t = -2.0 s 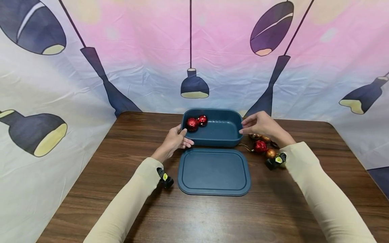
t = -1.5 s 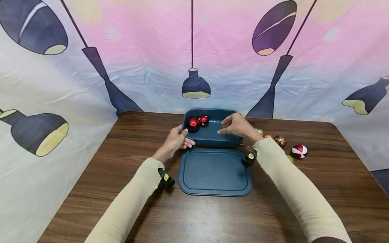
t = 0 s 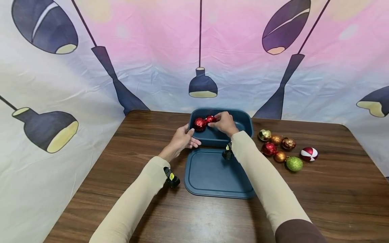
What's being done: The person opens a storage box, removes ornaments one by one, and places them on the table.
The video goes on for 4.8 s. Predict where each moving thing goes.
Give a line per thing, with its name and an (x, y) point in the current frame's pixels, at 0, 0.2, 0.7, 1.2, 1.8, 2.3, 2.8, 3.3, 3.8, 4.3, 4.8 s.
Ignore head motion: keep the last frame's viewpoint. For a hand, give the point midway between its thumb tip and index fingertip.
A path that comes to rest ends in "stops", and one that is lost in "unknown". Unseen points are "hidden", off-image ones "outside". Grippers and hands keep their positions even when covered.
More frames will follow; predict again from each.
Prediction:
small shiny red dotted ornament: (210, 121) (211, 121) (210, 121) (214, 121) (223, 116) (237, 116) (258, 127) (274, 144) (274, 158) (271, 164) (272, 163)
right hand: (207, 121) (207, 121) (206, 120) (210, 120) (220, 116) (234, 116) (254, 127) (271, 144) (272, 159) (269, 164) (270, 158)

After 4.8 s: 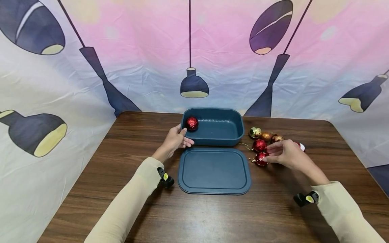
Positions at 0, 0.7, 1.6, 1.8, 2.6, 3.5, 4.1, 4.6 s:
large textured red ornament: (191, 124) (191, 124) (191, 124) (191, 124) (192, 123) (199, 120) (212, 120) (237, 122)
right hand: (260, 155) (237, 132) (198, 127) (193, 127) (187, 123) (195, 120) (208, 121) (232, 121)

